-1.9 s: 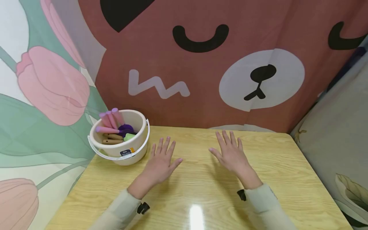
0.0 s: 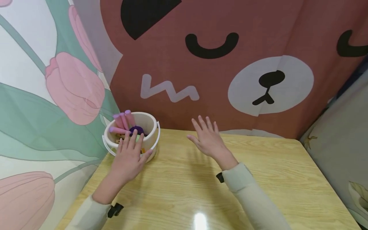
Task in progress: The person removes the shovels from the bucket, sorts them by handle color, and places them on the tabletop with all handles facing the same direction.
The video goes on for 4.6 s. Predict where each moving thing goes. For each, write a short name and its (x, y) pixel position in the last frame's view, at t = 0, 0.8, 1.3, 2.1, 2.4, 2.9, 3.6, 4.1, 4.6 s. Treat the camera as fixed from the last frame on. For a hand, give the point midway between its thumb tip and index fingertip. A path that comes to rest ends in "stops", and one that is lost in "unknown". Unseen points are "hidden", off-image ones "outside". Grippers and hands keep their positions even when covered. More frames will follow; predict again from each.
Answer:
white plastic bucket: (132, 137) (132, 137) (132, 137) (132, 137) (132, 137) (131, 138) (135, 138) (141, 138) (149, 140)
left hand: (148, 143) (127, 139) (119, 137) (113, 134) (114, 134) (115, 133) (118, 132) (125, 132) (134, 133)
right hand: (192, 127) (173, 124) unknown

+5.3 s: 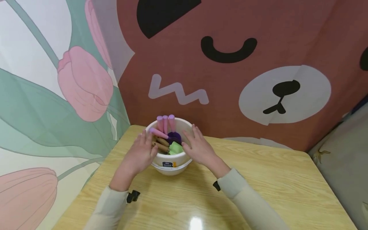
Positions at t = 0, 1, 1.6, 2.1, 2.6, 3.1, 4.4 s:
white plastic bucket: hidden (184, 151) (193, 154) (202, 159) (208, 162) stops

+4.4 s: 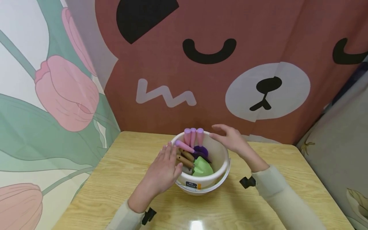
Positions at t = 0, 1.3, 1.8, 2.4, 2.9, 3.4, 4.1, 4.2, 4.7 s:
purple pointed shovel with pink handle: (200, 144) (200, 144) (202, 145) (202, 143) (202, 140) (202, 137) (207, 127) (209, 125) (213, 120)
right hand: (213, 131) (202, 132) (200, 133) (201, 131) (202, 128) (203, 122) (211, 107) (213, 105) (221, 97)

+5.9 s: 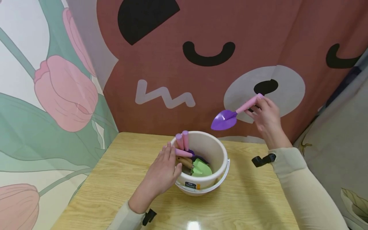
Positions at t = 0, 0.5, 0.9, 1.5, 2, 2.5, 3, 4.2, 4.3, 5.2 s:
purple pointed shovel with pink handle: (236, 112) (240, 120) (248, 124) (254, 132) (254, 136) (255, 140) (255, 143) (248, 149) stops
right hand: (257, 96) (263, 106) (273, 112) (278, 122) (279, 128) (279, 133) (278, 138) (270, 145) stops

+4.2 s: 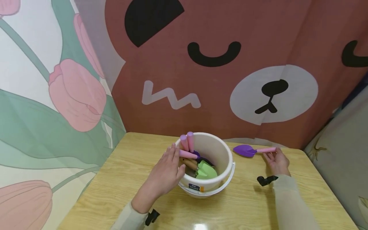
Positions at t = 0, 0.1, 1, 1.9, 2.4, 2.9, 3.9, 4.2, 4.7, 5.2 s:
right hand: (279, 148) (279, 148) (279, 150) (286, 152) (289, 152) (295, 146) (294, 125) (291, 123) (283, 121) (274, 122)

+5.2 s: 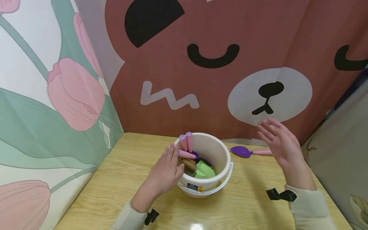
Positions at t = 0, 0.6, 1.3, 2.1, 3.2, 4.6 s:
right hand: (271, 122) (260, 123) (246, 125) (233, 128) (219, 133) (204, 140)

